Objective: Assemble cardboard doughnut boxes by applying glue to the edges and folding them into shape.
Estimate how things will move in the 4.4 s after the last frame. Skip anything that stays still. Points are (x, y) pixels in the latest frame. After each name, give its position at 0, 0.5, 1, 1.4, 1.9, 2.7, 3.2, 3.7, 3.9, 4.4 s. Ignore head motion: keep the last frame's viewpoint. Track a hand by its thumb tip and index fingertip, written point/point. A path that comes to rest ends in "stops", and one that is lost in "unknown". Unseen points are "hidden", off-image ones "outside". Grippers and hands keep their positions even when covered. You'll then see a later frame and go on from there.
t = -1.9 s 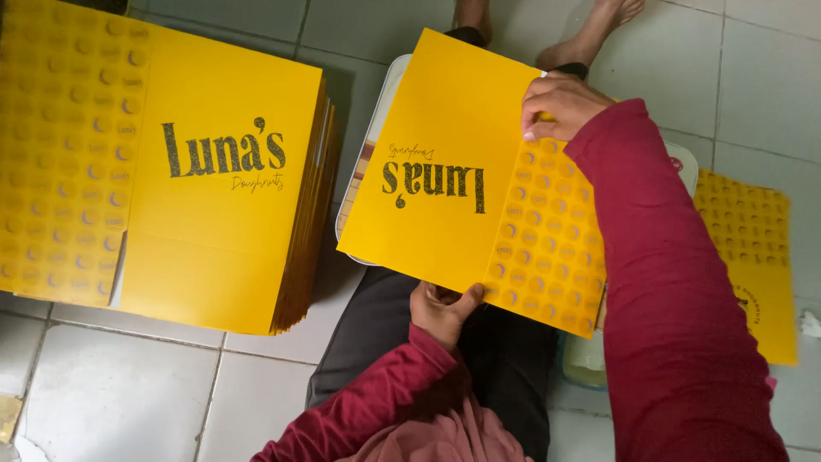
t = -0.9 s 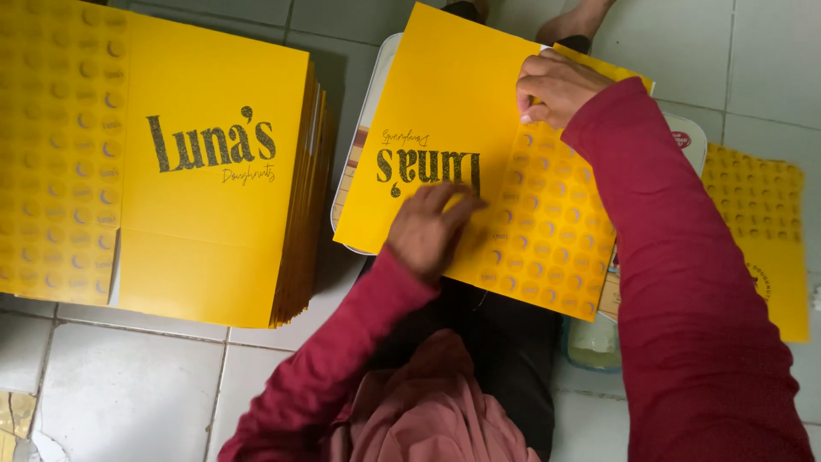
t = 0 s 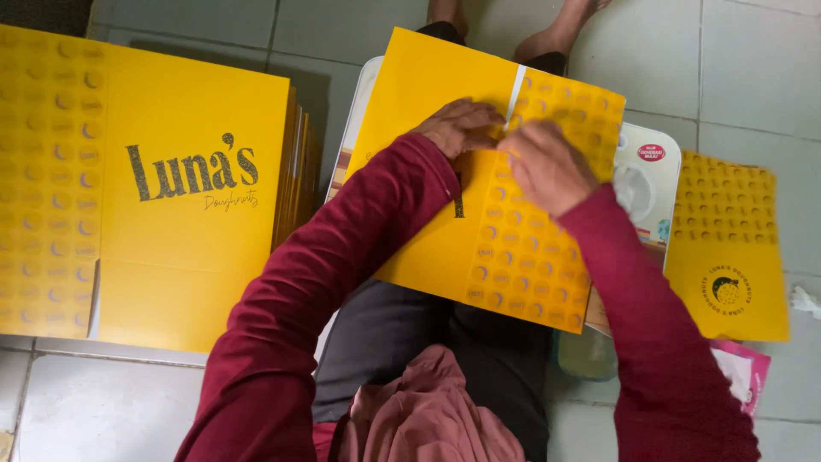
small crumpled white tissue: hidden (623, 186) (623, 186) (609, 207) (679, 184) (488, 193) (490, 161) (491, 152) (483, 199) (493, 151)
left hand: (490, 143)/(507, 144) (484, 155)/(498, 150) (505, 180)/(496, 147) (501, 180)/(493, 146) (497, 181)/(495, 146) (503, 154)/(507, 144) (497, 135)/(507, 141) (495, 134)/(506, 142) (491, 129)/(513, 125) (487, 132)/(514, 114)
right hand: (513, 166)/(507, 153) (480, 254)/(482, 227) (495, 250)/(487, 230) (614, 214)/(607, 202) (693, 184)/(695, 181) (498, 199)/(484, 194) (503, 169)/(484, 168) (505, 154)/(489, 151) (494, 219)/(481, 207) (503, 152)/(494, 151)

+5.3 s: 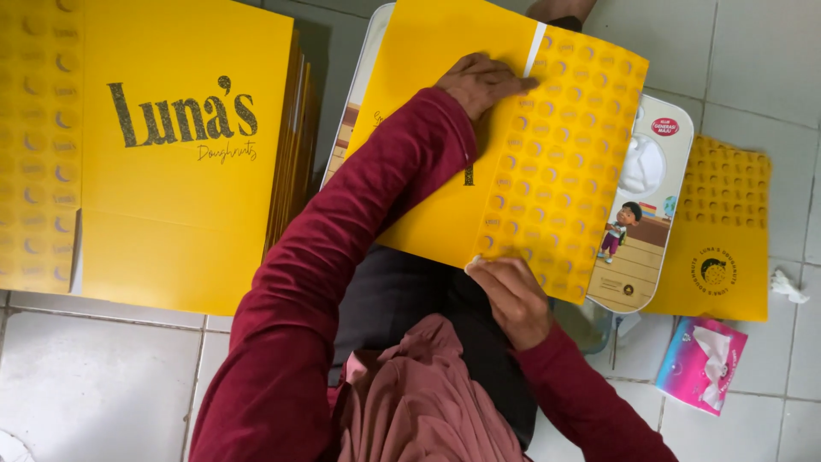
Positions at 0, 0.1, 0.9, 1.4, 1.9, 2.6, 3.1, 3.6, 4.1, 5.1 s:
yellow Luna's doughnut box: (495, 141) (495, 140) (482, 122) (476, 119) (480, 120) (479, 120) (474, 122) (480, 123) (482, 115) (481, 115)
small crumpled white tissue: (475, 264) (480, 230) (499, 144) (482, 214) (484, 192) (506, 97) (485, 229) (494, 154) (500, 95) (495, 170)
left hand: (496, 103)/(534, 78) (497, 99)/(534, 80) (477, 84)/(518, 56) (484, 80)/(516, 72) (491, 83)/(518, 74) (480, 111)/(518, 50) (486, 81)/(514, 72) (491, 83)/(516, 69) (493, 100)/(517, 63) (483, 74)/(506, 47)
right hand: (479, 272)/(472, 261) (483, 240)/(477, 231) (507, 152)/(499, 140) (499, 227)/(477, 220) (496, 205)/(481, 195) (518, 131)/(495, 100) (498, 256)/(480, 242) (506, 184)/(491, 163) (511, 136)/(497, 105) (512, 209)/(493, 181)

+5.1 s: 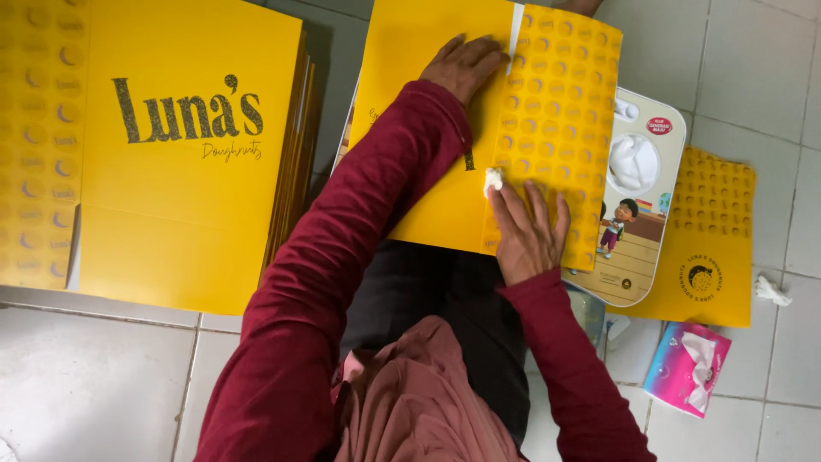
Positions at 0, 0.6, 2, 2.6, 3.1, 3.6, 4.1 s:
small crumpled white tissue: (494, 180) (505, 87) (493, 142) (515, 45) (494, 232) (506, 114) (507, 104)
left hand: (482, 85)/(506, 60) (473, 115)/(505, 48) (480, 101)/(512, 63) (474, 112)/(508, 35) (480, 88)/(508, 61) (468, 129)/(509, 51) (471, 95)/(510, 51)
right hand: (510, 218)/(492, 190) (521, 147)/(503, 94) (514, 180)/(494, 152) (522, 105)/(505, 56) (509, 265)/(494, 240) (525, 164)/(507, 119) (512, 167)/(505, 113)

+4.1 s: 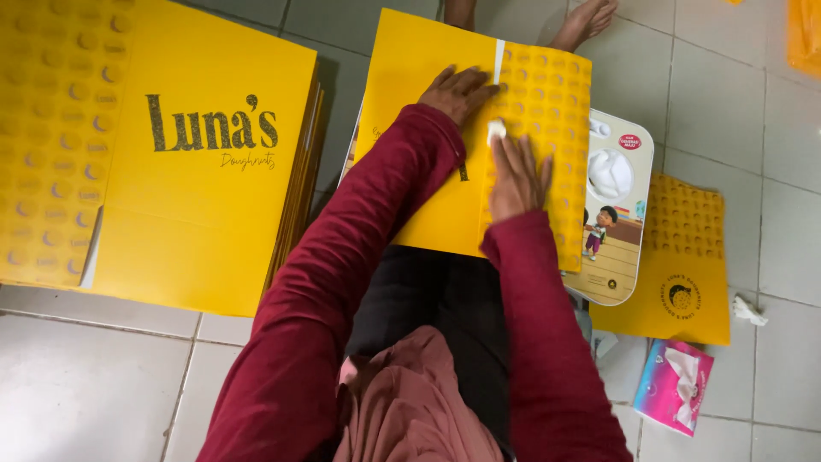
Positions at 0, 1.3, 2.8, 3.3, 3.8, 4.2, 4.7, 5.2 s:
small crumpled white tissue: (496, 131) (499, 74) (506, 77) (486, 245) (487, 156) (503, 88) (491, 232) (495, 178)
left hand: (464, 124)/(499, 86) (465, 151)/(498, 73) (472, 138)/(499, 72) (464, 139)/(501, 93) (485, 125)/(504, 88) (478, 129)/(499, 79) (474, 124)/(503, 96) (471, 145)/(505, 98)
right hand: (502, 187)/(495, 138) (512, 128)/(491, 84) (511, 132)/(499, 91) (501, 274)/(486, 253) (505, 202)/(488, 162) (517, 141)/(494, 99) (507, 263)/(494, 240) (514, 220)/(498, 185)

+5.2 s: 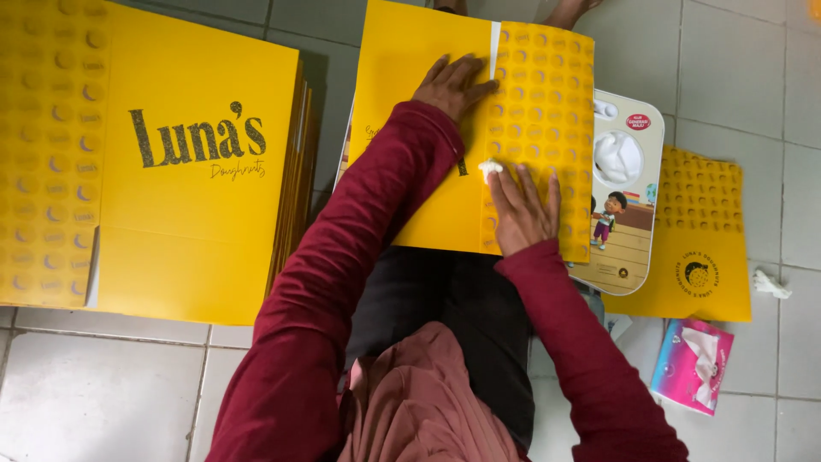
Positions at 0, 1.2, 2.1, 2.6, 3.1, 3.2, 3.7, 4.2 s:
small crumpled white tissue: (490, 168) (489, 242) (497, 64) (489, 243) (482, 175) (482, 158) (496, 72) (490, 234)
left hand: (465, 134)/(496, 83) (461, 123)/(493, 80) (464, 116)/(491, 58) (463, 124)/(496, 84) (463, 134)/(496, 80) (471, 113)/(497, 79) (462, 140)/(492, 64) (462, 131)/(497, 81)
right hand: (512, 210)/(494, 176) (511, 264)/(490, 249) (510, 116)/(492, 76) (506, 273)/(490, 252) (504, 210)/(486, 181) (503, 189)/(486, 162) (510, 120)/(491, 84) (510, 268)/(493, 244)

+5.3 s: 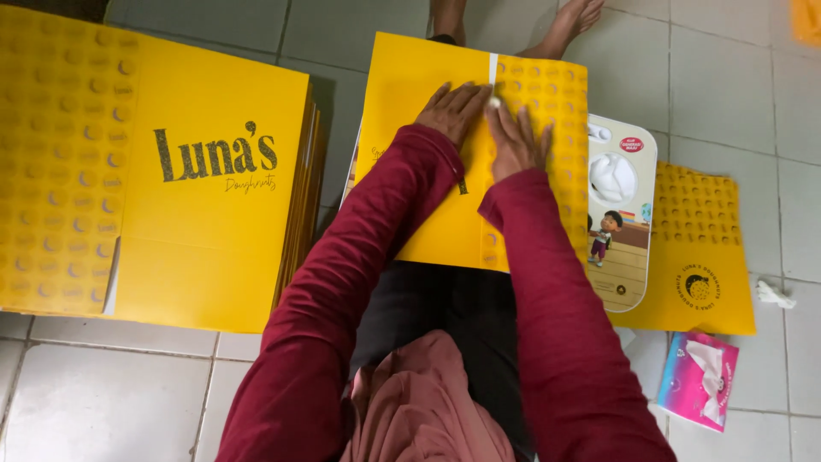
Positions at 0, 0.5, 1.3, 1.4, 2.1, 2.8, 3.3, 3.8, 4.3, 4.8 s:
yellow Luna's doughnut box: (472, 157) (473, 156) (472, 153) (474, 155) (473, 157) (478, 154) (483, 158) (494, 157) (491, 153) (487, 149)
small crumpled white tissue: (494, 103) (488, 255) (488, 139) (492, 110) (486, 257) (483, 159) (638, 178) (632, 166) (628, 175) (607, 179)
left hand: (467, 146)/(489, 88) (469, 138)/(495, 105) (474, 150)/(495, 102) (465, 163)/(495, 98) (459, 160)/(495, 103) (468, 130)/(495, 97) (481, 167)/(496, 139) (490, 319)/(497, 314) (436, 248)/(450, 263) (430, 242)/(442, 259)
right hand: (506, 163)/(490, 106) (513, 286)/(490, 264) (512, 190)/(487, 144) (510, 157)/(487, 115) (510, 283)/(487, 263) (498, 189)/(487, 162) (634, 176)/(640, 179) (624, 179)/(640, 168) (627, 188)/(655, 153) (598, 213)/(601, 205)

